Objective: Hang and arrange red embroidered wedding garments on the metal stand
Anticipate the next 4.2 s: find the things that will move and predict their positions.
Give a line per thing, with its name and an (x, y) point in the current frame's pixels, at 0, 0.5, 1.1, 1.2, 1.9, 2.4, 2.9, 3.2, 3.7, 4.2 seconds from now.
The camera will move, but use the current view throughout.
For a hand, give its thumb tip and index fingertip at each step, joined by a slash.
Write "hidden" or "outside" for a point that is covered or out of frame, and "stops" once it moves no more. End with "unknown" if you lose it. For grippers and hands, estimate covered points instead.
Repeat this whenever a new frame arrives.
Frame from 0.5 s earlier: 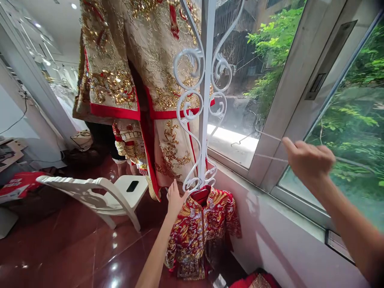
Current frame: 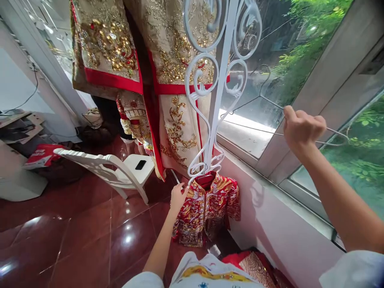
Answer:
thin white wire hanger: (276, 122) (264, 125) (279, 134) stops
red embroidered jacket: (204, 204) (205, 206) (205, 208) (204, 207) (204, 199) (201, 179) (204, 170) (204, 171) (208, 174) (200, 170)
red pleated embroidered skirt: (193, 236) (196, 235) (195, 238) (196, 239) (196, 243) (198, 251) (194, 229) (194, 229) stops
dark red hanger with black arms: (205, 179) (205, 179) (204, 179) (204, 179) (217, 146) (205, 100) stops
left hand: (187, 187)/(186, 184) (202, 188)/(202, 187) (184, 189)/(182, 194) (184, 190)/(182, 195) (173, 152)/(159, 155) (164, 111)/(151, 123) (204, 131)/(212, 121) (199, 132)/(201, 134) (204, 134)/(203, 136) (201, 136)/(196, 135)
right hand: (290, 114)/(285, 116) (274, 120)/(271, 122) (221, 183)/(221, 176) (219, 184)/(221, 181) (245, 165)/(245, 151) (231, 114)/(233, 99) (206, 137)/(208, 145) (206, 135)/(206, 142) (209, 149)/(214, 157) (221, 224)/(223, 229)

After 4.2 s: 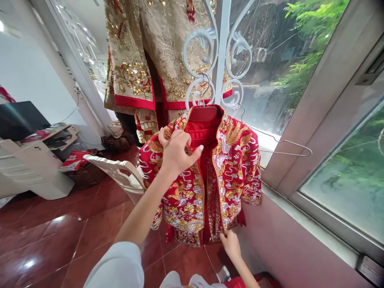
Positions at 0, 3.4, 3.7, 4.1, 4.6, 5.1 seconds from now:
red pleated embroidered skirt: (195, 234) (197, 175) (198, 179) (197, 193) (200, 183) (202, 183)
left hand: (199, 145)/(194, 144) (191, 183)/(192, 185) (186, 239)/(186, 239) (196, 166)/(201, 155) (188, 201)/(194, 201) (190, 230)/(183, 226)

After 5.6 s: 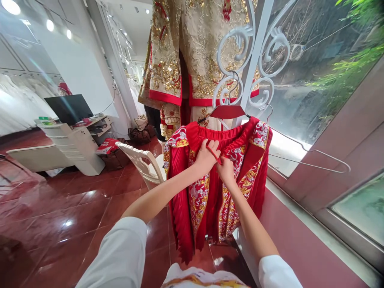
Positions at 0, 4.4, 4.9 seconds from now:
red pleated embroidered skirt: (213, 184) (198, 191) (204, 195)
dark red hanger with black arms: (228, 111) (219, 113) (219, 112)
left hand: (216, 157)/(217, 152) (177, 115)/(175, 129) (234, 138)/(241, 118)
right hand: (216, 161)/(215, 164) (259, 138)/(255, 145) (269, 133)/(263, 141)

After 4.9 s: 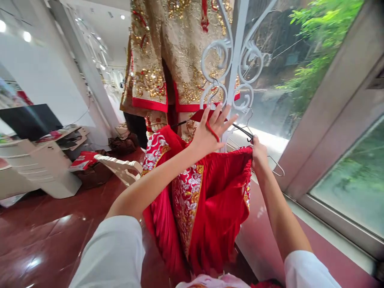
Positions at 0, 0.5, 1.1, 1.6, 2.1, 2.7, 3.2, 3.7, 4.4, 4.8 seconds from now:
red pleated embroidered skirt: (201, 200) (220, 192) (226, 190) (226, 191) (204, 192) (192, 188) (195, 186) (200, 193) (204, 191) (204, 193)
dark red hanger with black arms: (207, 117) (212, 115) (216, 114) (213, 113) (209, 116) stops
left hand: (225, 141)/(229, 122) (233, 133)/(239, 117) (235, 130)/(242, 116) (233, 127)/(240, 116) (230, 130)/(235, 119) (218, 164)/(221, 146) (189, 263)/(193, 228) (180, 133)/(174, 123) (165, 137)/(154, 124) (151, 136)/(151, 130)
right hand: (254, 133)/(250, 141) (280, 154)/(281, 132) (299, 130)/(298, 126) (324, 123)/(310, 118) (244, 134)/(237, 137) (230, 132)/(232, 125) (241, 141)/(244, 130) (246, 144)/(249, 141) (251, 142)/(252, 143) (245, 151)/(251, 155)

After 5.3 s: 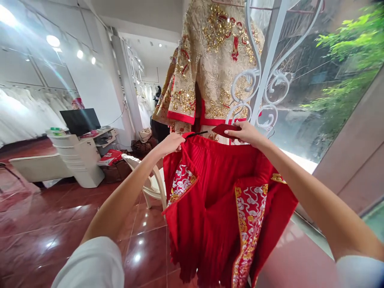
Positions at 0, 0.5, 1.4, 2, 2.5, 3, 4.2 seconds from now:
red pleated embroidered skirt: (219, 204) (215, 195) (226, 197) (225, 193) (221, 196) (213, 199) (225, 195)
left hand: (185, 141)/(182, 147) (194, 103)/(189, 113) (199, 131)/(194, 141) (191, 150)/(187, 143) (191, 163)/(187, 166) (182, 131)/(183, 137) (213, 183)/(211, 167)
right hand: (223, 131)/(231, 133) (225, 132)/(232, 135) (269, 145)/(262, 145) (273, 143)/(265, 144) (265, 135)/(274, 147) (259, 140)/(264, 151) (261, 157)/(269, 141)

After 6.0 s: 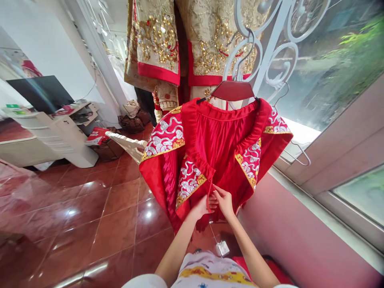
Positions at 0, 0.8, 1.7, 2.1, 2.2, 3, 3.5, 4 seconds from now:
left hand: (209, 193)/(215, 199) (217, 193)/(215, 196) (222, 182)/(221, 185) (219, 178)/(220, 181) (216, 179)/(220, 183) (224, 163)/(223, 165) (233, 189)/(233, 195) (226, 175)/(227, 176)
right hand: (214, 190)/(211, 187) (217, 194)/(217, 196) (224, 175)/(223, 182) (227, 159)/(223, 168) (230, 164)/(226, 174) (232, 182)/(234, 188) (228, 178)/(229, 182) (224, 183)/(224, 183)

